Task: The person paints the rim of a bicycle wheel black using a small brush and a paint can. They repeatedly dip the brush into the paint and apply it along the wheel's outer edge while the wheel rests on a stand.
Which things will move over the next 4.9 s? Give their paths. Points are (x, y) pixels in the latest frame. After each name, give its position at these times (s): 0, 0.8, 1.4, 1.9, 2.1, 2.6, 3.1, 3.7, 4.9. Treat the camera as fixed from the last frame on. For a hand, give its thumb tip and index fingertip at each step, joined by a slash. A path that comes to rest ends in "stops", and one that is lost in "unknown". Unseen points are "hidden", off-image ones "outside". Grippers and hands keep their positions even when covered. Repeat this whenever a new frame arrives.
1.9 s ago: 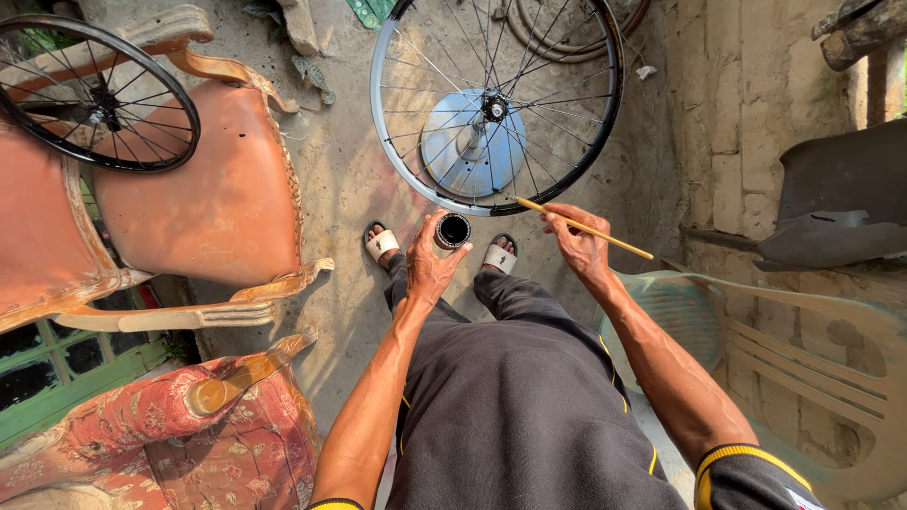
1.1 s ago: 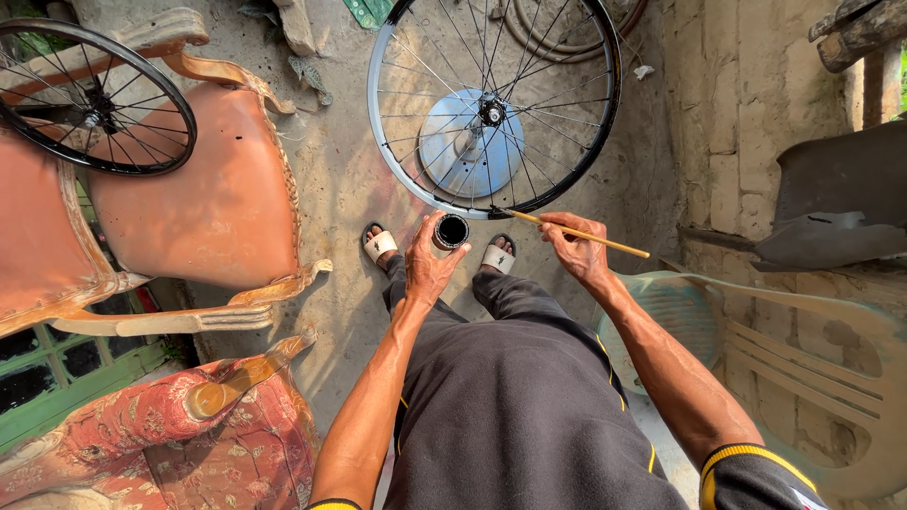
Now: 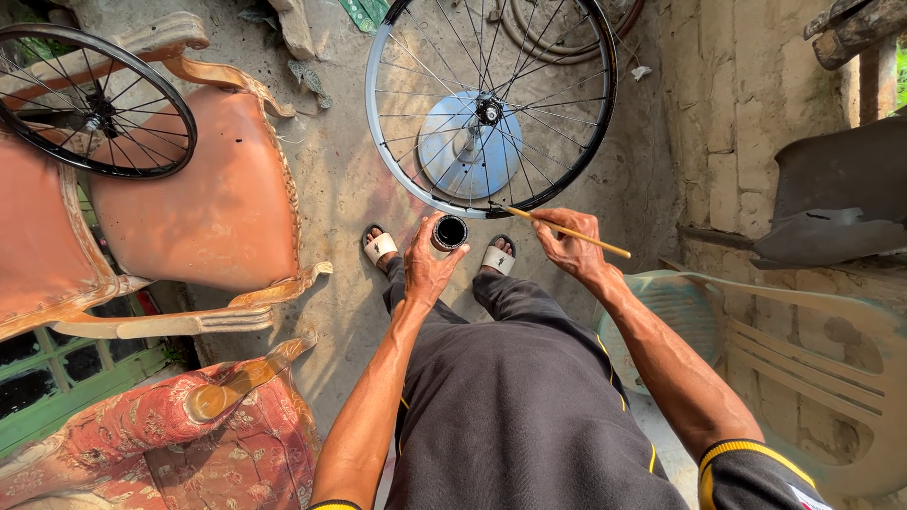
small can of black paint: (449, 234) (451, 234) (452, 232) (459, 230) (459, 229) (460, 226) (462, 225) (458, 224) (418, 206)
thin wooden paintbrush: (561, 228) (586, 205) (636, 242) (611, 241) (609, 234) (608, 236) (608, 233) (604, 243) (457, 268)
left hand: (468, 248)/(442, 214) (469, 248)/(443, 213) (471, 247)/(446, 210) (478, 249)/(455, 210) (479, 248)/(456, 209) (481, 245)/(456, 206) (483, 241)/(459, 203) (478, 240)/(454, 202) (425, 229)/(418, 184)
right hand: (535, 222)/(531, 210) (565, 192)/(564, 175) (616, 221)/(618, 209) (595, 228)/(595, 216) (592, 219)/(591, 206) (593, 223)/(593, 210) (592, 219)/(593, 207) (583, 224)/(583, 211) (428, 245)/(429, 232)

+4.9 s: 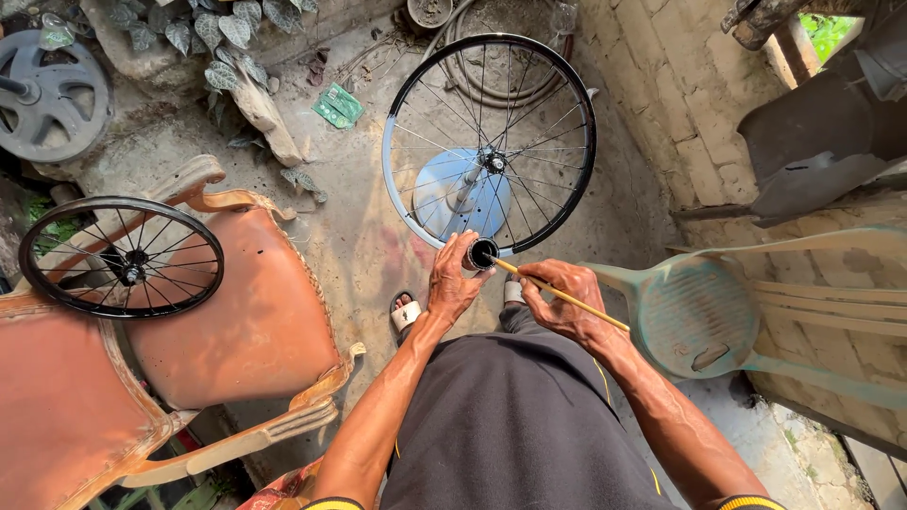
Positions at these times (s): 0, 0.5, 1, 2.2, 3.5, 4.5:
small can of black paint: (480, 255) (485, 259) (468, 257) (427, 260) (430, 265) (432, 271)
thin wooden paintbrush: (557, 293) (554, 295) (560, 302) (524, 276) (525, 288) (534, 283)
left hand: (492, 273)/(476, 236) (496, 278)/(481, 240) (481, 276)/(464, 237) (446, 276)/(422, 242) (450, 282)/(427, 247) (451, 287)/(430, 252)
right hand: (524, 281)/(521, 269) (526, 284)/(522, 272) (526, 284)/(523, 275) (507, 262)/(509, 247) (509, 275)/(509, 261) (517, 270)/(519, 257)

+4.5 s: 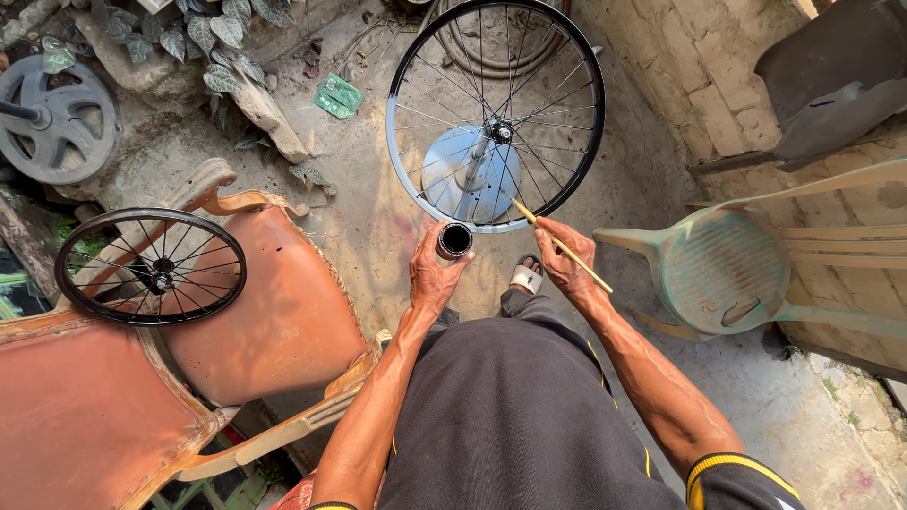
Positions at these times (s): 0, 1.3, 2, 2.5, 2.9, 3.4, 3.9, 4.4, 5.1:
thin wooden paintbrush: (557, 242) (557, 253) (554, 265) (557, 256) (552, 257) (558, 249) (552, 267) (555, 264) (578, 229)
right hand: (538, 231)/(539, 218) (536, 243)/(535, 230) (529, 256)/(528, 244) (534, 247)/(533, 237) (530, 252)/(527, 240) (535, 243)/(533, 232) (532, 255)/(529, 243) (535, 254)/(534, 241) (554, 224)/(550, 226)

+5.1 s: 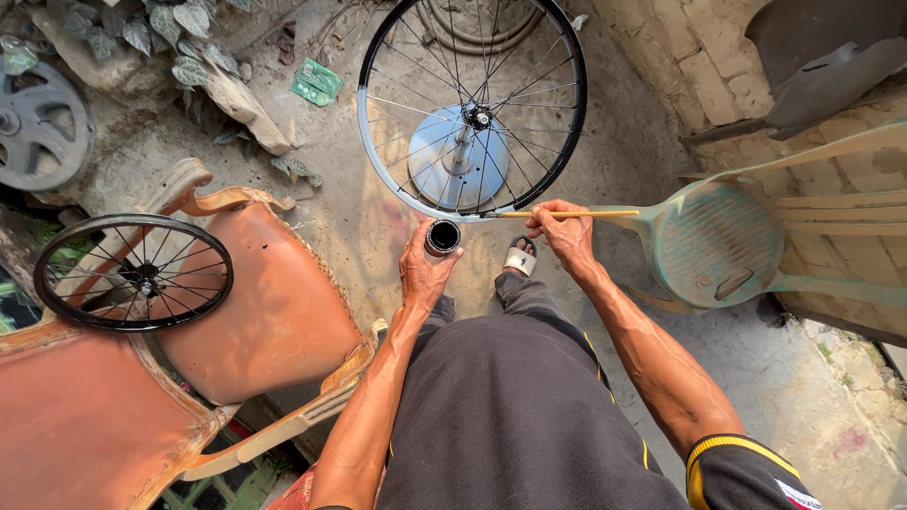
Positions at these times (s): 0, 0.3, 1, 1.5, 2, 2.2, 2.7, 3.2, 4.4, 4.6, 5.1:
thin wooden paintbrush: (561, 214) (555, 223) (547, 227) (543, 215) (550, 213) (546, 213) (536, 230) (537, 237) (513, 241) (511, 241) (554, 240)
right hand: (536, 209)/(532, 212) (532, 217)/(527, 216) (524, 219)/(520, 219) (521, 207)/(517, 211) (527, 206)/(524, 209) (522, 207)/(518, 209) (513, 225)/(511, 222) (515, 231)/(513, 226) (485, 234)/(485, 228) (485, 232)/(485, 226) (525, 231)/(519, 227)

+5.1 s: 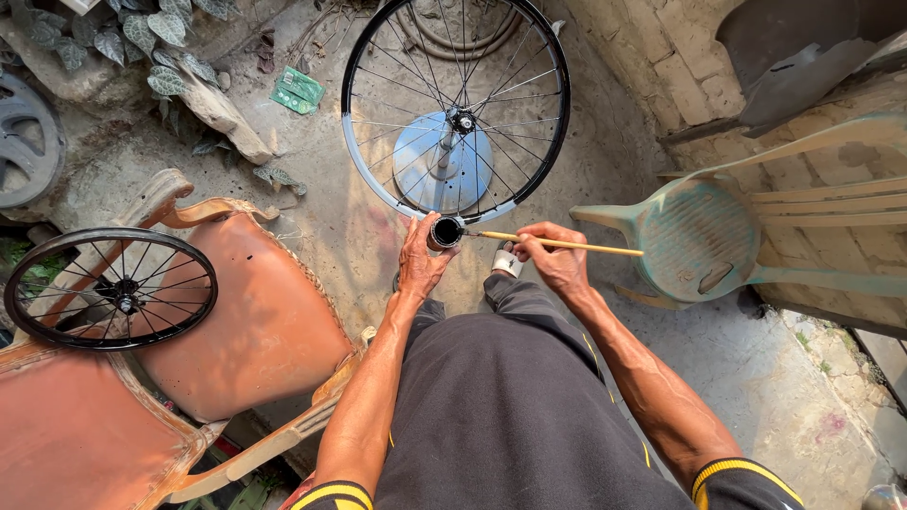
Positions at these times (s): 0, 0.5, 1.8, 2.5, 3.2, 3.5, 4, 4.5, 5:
thin wooden paintbrush: (553, 242) (555, 238) (538, 246) (556, 246) (549, 249) (564, 244) (569, 244) (568, 241) (581, 234)
right hand: (524, 234)/(518, 230) (533, 231)/(531, 226) (514, 242)/(512, 233) (535, 241)/(534, 232) (527, 243)/(525, 235) (541, 239)/(539, 230) (547, 239)/(546, 230) (544, 236)/(542, 227) (559, 228)/(557, 220)

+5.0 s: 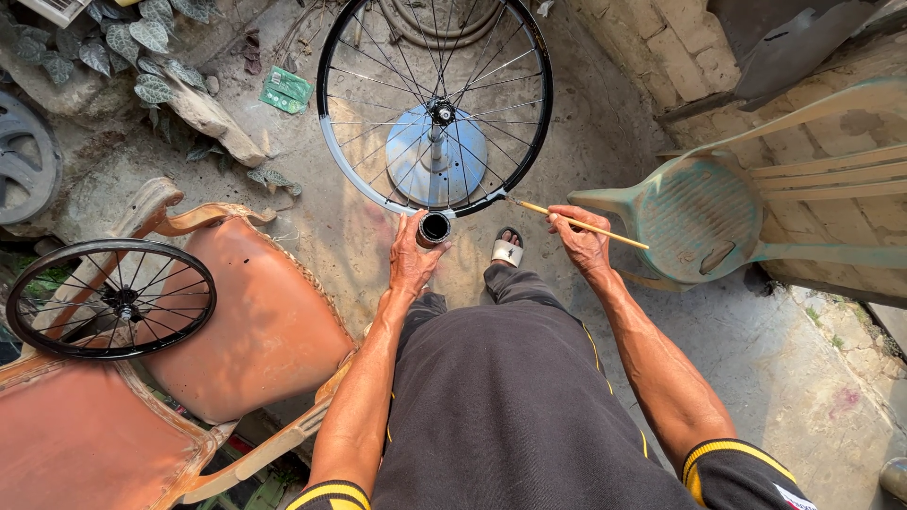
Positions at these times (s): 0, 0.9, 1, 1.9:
thin wooden paintbrush: (575, 222) (578, 219) (582, 217) (590, 211)

